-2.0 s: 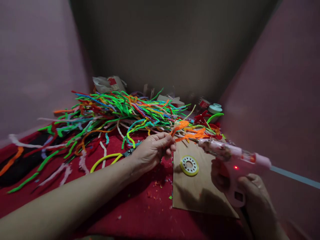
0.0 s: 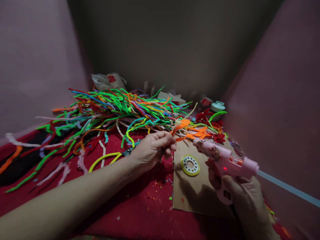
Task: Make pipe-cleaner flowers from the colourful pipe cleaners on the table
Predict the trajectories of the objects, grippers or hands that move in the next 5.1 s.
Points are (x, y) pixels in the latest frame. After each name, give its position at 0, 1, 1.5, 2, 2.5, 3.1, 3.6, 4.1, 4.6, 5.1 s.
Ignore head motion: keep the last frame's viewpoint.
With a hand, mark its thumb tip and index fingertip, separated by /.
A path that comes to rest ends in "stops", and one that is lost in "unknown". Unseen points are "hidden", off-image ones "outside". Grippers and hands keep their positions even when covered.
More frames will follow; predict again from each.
pink hot glue gun: (227, 163) (229, 169) (231, 167) (252, 203) stops
orange pipe-cleaner flower: (179, 127) (178, 124) (185, 127) (194, 136) (194, 137) (196, 140) (196, 143) (196, 147) (187, 131) (177, 124)
orange pipe-cleaner petal: (189, 137) (189, 135) (199, 139) (213, 149) (209, 148) (210, 147) (207, 146) (210, 148) (203, 129) hidden
left hand: (174, 136)/(173, 143) (173, 135)/(172, 140) (178, 141)/(176, 147) (184, 150)/(186, 156) (186, 152)/(188, 158) (188, 157)/(184, 165) (190, 163)/(181, 169) (192, 173)/(192, 173) (184, 150)/(178, 153) (176, 138)/(170, 142)
right hand: (217, 174)/(213, 170) (229, 182)/(228, 170) (222, 172)/(214, 166) (197, 154)/(197, 156) (191, 153)/(187, 154) (189, 155)/(188, 154) (185, 159)/(188, 157) (191, 164)/(194, 170) (205, 140)/(201, 135) (202, 133)/(196, 131)

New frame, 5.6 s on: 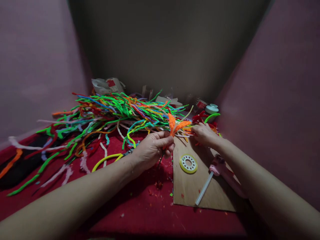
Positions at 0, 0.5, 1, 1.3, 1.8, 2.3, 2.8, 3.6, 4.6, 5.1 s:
pink hot glue gun: (222, 168) (222, 168) (222, 168) (222, 168) (222, 168) (221, 165) (246, 183) (215, 168) (212, 166) (209, 165)
orange pipe-cleaner flower: (175, 126) (174, 128) (179, 130) (182, 132) (181, 130) (184, 131) (178, 127) stops
orange pipe-cleaner petal: hidden (191, 134) (189, 144) (188, 150) (194, 144) (198, 139) (190, 133) (186, 134) stops
left hand: (175, 138)/(171, 142) (175, 138)/(179, 140) (179, 143)/(179, 146) (181, 145)/(182, 148) (182, 146)/(180, 147) (183, 147)/(182, 148) (178, 141)/(175, 144) stops
right hand: (196, 135)/(193, 135) (201, 131)/(193, 129) (198, 149)/(193, 143) (201, 147)/(197, 150) (197, 159)/(203, 139) (224, 173)/(225, 157) (218, 170)/(211, 152) (207, 178)/(207, 162) (202, 174)/(200, 152) (201, 171)/(196, 148)

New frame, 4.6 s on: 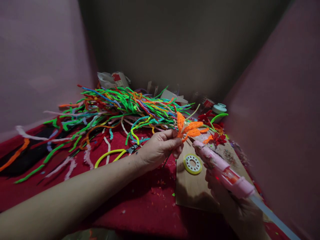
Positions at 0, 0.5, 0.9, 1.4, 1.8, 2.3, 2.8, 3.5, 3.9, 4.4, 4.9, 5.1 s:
pink hot glue gun: (222, 170) (222, 170) (228, 166) (232, 164) (252, 193) stops
orange pipe-cleaner flower: (183, 126) (184, 126) (183, 125) (184, 126) (185, 128) (191, 134) (197, 139) (200, 141) (200, 142) (200, 144) (199, 142) (202, 143)
orange pipe-cleaner petal: (193, 133) (193, 133) (193, 132) (194, 133) (199, 136) (218, 147) (216, 147) (215, 146) (215, 146) (215, 150) (213, 146) (216, 147)
left hand: (184, 141)/(182, 143) (184, 141)/(182, 143) (184, 141)/(181, 144) (184, 140)/(180, 143) (187, 143)/(185, 145) (192, 152)/(194, 151) (194, 154)/(193, 157) (192, 159)/(190, 160) (192, 161)/(190, 161) (194, 166)/(186, 164) (195, 165)/(193, 168) (199, 163)/(192, 167)

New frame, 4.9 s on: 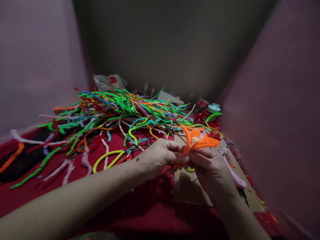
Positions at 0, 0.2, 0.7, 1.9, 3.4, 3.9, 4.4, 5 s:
pink hot glue gun: (236, 177) (236, 177) (236, 177) (236, 177) (236, 177) (236, 177) (220, 159) (244, 161)
orange pipe-cleaner flower: (194, 139) (196, 141) (199, 141) (180, 124) (181, 129) (186, 133) (185, 132) (181, 129)
orange pipe-cleaner petal: (207, 143) (209, 143) (211, 142) (190, 123) hidden hidden hidden hidden
left hand: (191, 161)/(189, 164) (194, 159)/(188, 163) (189, 167)/(192, 164) (179, 140)/(175, 142) (183, 143)/(184, 142) (184, 149)/(185, 149) (182, 146)/(181, 150) (178, 143)/(178, 146)
right hand: (188, 154)/(189, 158) (189, 156)/(190, 151) (189, 154)/(189, 156) (199, 127)/(197, 129) (195, 143)/(197, 144) (194, 146)/(193, 149) (222, 162)/(225, 151) (236, 172)/(232, 163)

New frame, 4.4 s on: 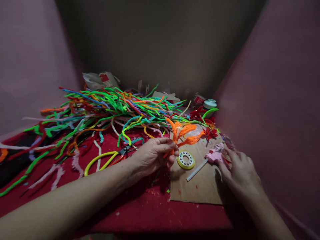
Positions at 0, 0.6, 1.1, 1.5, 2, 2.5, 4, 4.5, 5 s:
pink hot glue gun: (216, 155) (240, 157) (217, 165) (215, 164) (215, 164) (215, 164) hidden hidden (221, 156)
orange pipe-cleaner flower: (179, 130) (175, 127) (173, 126) (173, 126) (172, 126) (173, 126) (173, 127) (171, 126) (170, 124)
orange pipe-cleaner petal: (193, 139) (187, 137) (185, 135) (184, 135) (183, 135) (184, 136) (184, 136) (184, 134) (185, 133)
left hand: (176, 145)/(175, 149) (172, 142)/(173, 145) (172, 140)/(171, 143) (172, 140)/(171, 143) (172, 141)/(171, 144) (172, 141)/(172, 144) (172, 141)/(172, 144) (170, 139)/(171, 143) (170, 138)/(171, 141)
right hand: (218, 158)/(221, 147) (231, 168)/(228, 159) (207, 176)/(205, 163) (204, 173)/(205, 162) (202, 174)/(201, 167) (203, 177)/(203, 172) unknown

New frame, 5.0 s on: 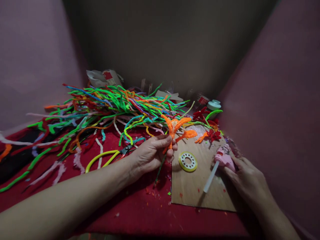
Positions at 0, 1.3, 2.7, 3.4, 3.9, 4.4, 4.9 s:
pink hot glue gun: (225, 159) (235, 170) stops
orange pipe-cleaner flower: (174, 125) (187, 131) (191, 138) (191, 141) (190, 147) (180, 127) (173, 121)
orange pipe-cleaner petal: (189, 134) (208, 147) (203, 143) (205, 146) (205, 153) (193, 130) hidden
orange pipe-cleaner petal: (202, 138) hidden hidden hidden hidden (200, 138) (180, 137)
left hand: (173, 139)/(174, 143) (183, 148)/(183, 152) (185, 158)/(185, 158) (187, 164)/(189, 163) (183, 170)/(181, 170) (179, 145)/(175, 150) (176, 139)/(176, 136)
right hand: (223, 163)/(225, 158) (192, 153)/(191, 153) (185, 152)/(184, 151) (186, 154)/(186, 152) (185, 160)/(180, 160) (205, 133)/(201, 134) (193, 132)/(184, 133)

